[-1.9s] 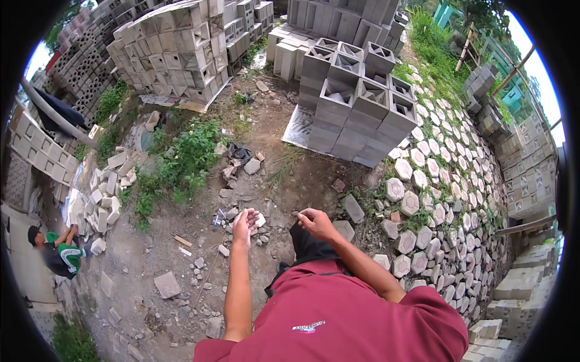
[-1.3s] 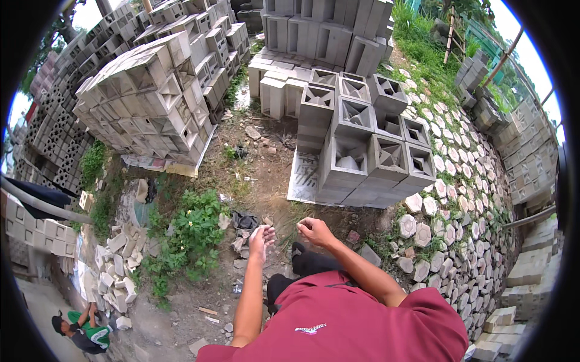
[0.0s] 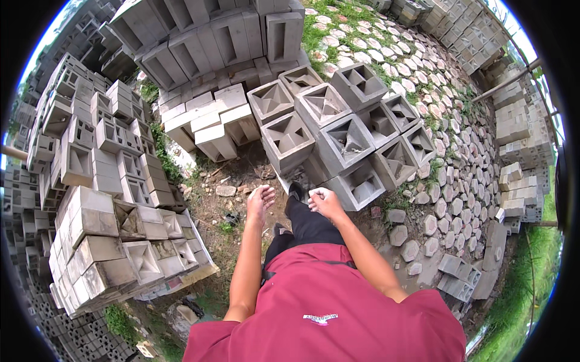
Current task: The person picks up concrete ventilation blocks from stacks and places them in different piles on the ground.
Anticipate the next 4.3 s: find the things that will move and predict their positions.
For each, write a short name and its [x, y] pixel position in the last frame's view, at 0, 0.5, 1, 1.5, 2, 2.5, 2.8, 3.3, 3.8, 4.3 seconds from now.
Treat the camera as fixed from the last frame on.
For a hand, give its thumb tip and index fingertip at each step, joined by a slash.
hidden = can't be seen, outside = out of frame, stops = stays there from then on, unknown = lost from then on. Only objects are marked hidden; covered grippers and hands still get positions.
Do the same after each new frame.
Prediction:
gray concrete ventilation block: [288, 140] [288, 140] [286, 144] [286, 142] [288, 161] [315, 213] [319, 247] [347, 289] [416, 285] [447, 269]
left hand: [260, 187]/[268, 187] [262, 151]/[260, 155] [271, 143]/[254, 142] [270, 142]/[261, 139] [276, 146]/[283, 155] [309, 173]/[313, 185] [325, 216]/[325, 226] [367, 262]/[360, 272] [428, 257]/[422, 265] [457, 248]/[451, 255]
right hand: [311, 192]/[309, 194] [295, 149]/[305, 156] [299, 156]/[314, 165] [300, 155]/[310, 158] [305, 174]/[316, 180] [330, 248]/[326, 235] [327, 282]/[324, 266] [335, 317]/[335, 301] [404, 311]/[405, 299] [442, 297]/[437, 285]

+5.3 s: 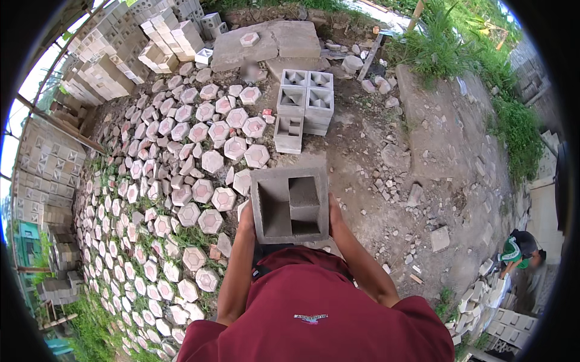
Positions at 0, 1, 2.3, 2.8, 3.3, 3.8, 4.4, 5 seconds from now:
gray concrete ventilation block: [290, 205] [289, 118] [287, 131] [287, 128] [287, 128] [287, 130] [287, 123] [288, 122]
left hand: [257, 195]/[269, 195] [263, 120]/[271, 125] [271, 128]/[276, 133] [271, 126]/[276, 130] [270, 125]/[276, 131] [271, 129]/[276, 132] [270, 121]/[274, 131] [273, 119]/[273, 130]
right hand: [330, 188]/[318, 188] [312, 114]/[300, 119] [307, 130]/[301, 136] [306, 128]/[302, 134] [307, 129]/[302, 134] [306, 128]/[302, 132] [306, 121]/[304, 130] [304, 122]/[302, 131]

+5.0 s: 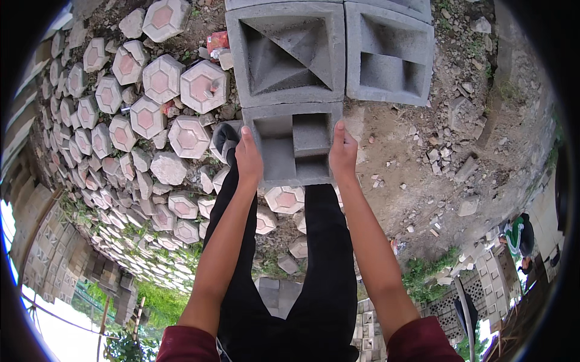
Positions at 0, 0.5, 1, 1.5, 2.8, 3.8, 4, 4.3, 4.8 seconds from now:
left hand: [244, 128]/[256, 143] [248, 123]/[253, 125] [239, 107]/[250, 114] [236, 125]/[257, 125] [193, 152]/[186, 140] outside outside/[396, 355] [398, 350]/[395, 342] [430, 331]/[427, 325]
right hand: [339, 123]/[332, 139] [341, 119]/[331, 123] [339, 103]/[333, 112] [360, 120]/[342, 125] [396, 171]/[391, 165] outside/[385, 360] outside/[382, 361] [378, 360]/[376, 354] [400, 354]/[397, 348]

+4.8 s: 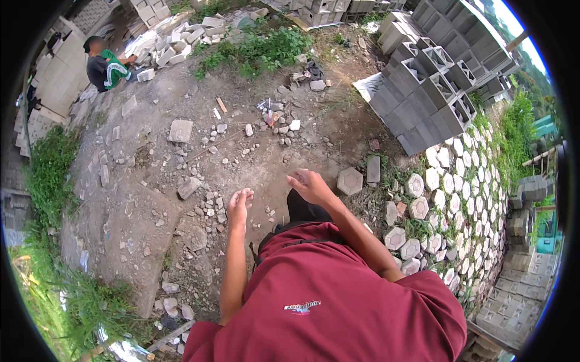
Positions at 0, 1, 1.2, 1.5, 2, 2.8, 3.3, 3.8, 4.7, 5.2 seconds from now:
weathered concrete ventilation block: [401, 54] [401, 54] [401, 54] [401, 54] [401, 54] [401, 54] [401, 54] [401, 54] [403, 58] [407, 42]
left hand: [244, 190]/[250, 189] [315, 35]/[318, 40] [333, 30]/[336, 35] [349, 9]/[351, 14] [374, 12]/[376, 16] [399, 3]/[400, 7] [414, 12]/[412, 15] [417, 38]/[416, 40] [412, 57]/[407, 60] [416, 41]/[411, 41]
right hand: [290, 179]/[293, 178] [346, 44]/[344, 47] [353, 38]/[352, 41] [368, 19]/[367, 23] [388, 21]/[386, 24] [408, 10]/[408, 15] [413, 21]/[412, 24] [414, 44]/[411, 46] [401, 55]/[400, 62] [403, 39]/[402, 45]

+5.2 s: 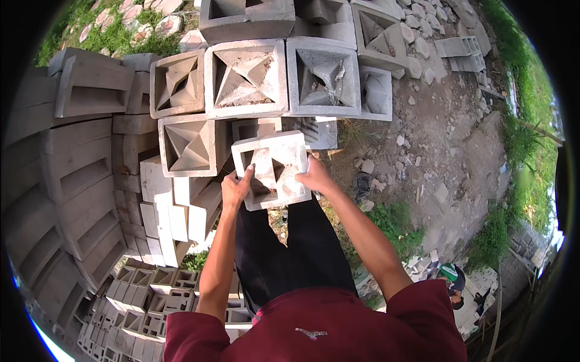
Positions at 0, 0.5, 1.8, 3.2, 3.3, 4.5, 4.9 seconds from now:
weathered concrete ventilation block: [272, 170] [337, 201] [474, 165] [499, 132] [500, 133] [508, 108] [507, 100]
left hand: [253, 167]/[247, 172] [294, 180]/[315, 175] [490, 137]/[484, 149] [505, 115]/[503, 123] [505, 115]/[503, 122] [506, 95]/[506, 98] [505, 91]/[504, 92]
right hand: [298, 177]/[304, 163] [362, 218]/[373, 203] [480, 190]/[469, 178] [503, 148]/[499, 141] [504, 147]/[500, 140] [514, 114]/[510, 111] [512, 101]/[509, 99]

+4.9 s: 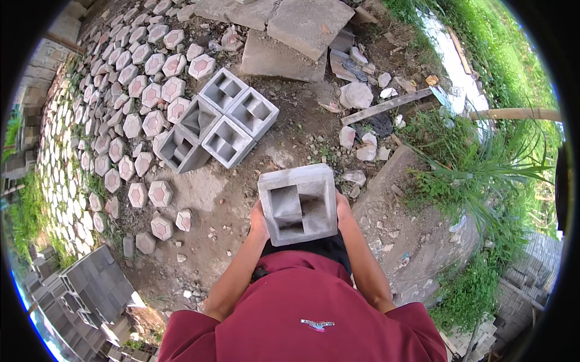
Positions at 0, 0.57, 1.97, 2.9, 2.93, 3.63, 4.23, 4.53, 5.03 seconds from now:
weathered concrete ventilation block: [298, 205] [290, 154] [279, 140] stops
small stone: hidden hidden hidden hidden hidden [313, 136] [319, 140] [321, 140] [285, 155]
left hand: [264, 198]/[274, 193] [276, 167]/[280, 162] [260, 150]/[265, 146] [268, 146]/[264, 146] [269, 147]/[264, 146] [277, 155]/[272, 155] [276, 155]/[269, 153] [277, 155]/[270, 153] [269, 160]/[271, 158]
right hand: [334, 185]/[322, 187] [305, 137]/[301, 144] [287, 122]/[292, 130] [300, 130]/[302, 132] [300, 132]/[301, 133] [314, 140]/[311, 136] [318, 142]/[317, 134] [323, 144]/[321, 135] [289, 156]/[288, 152]

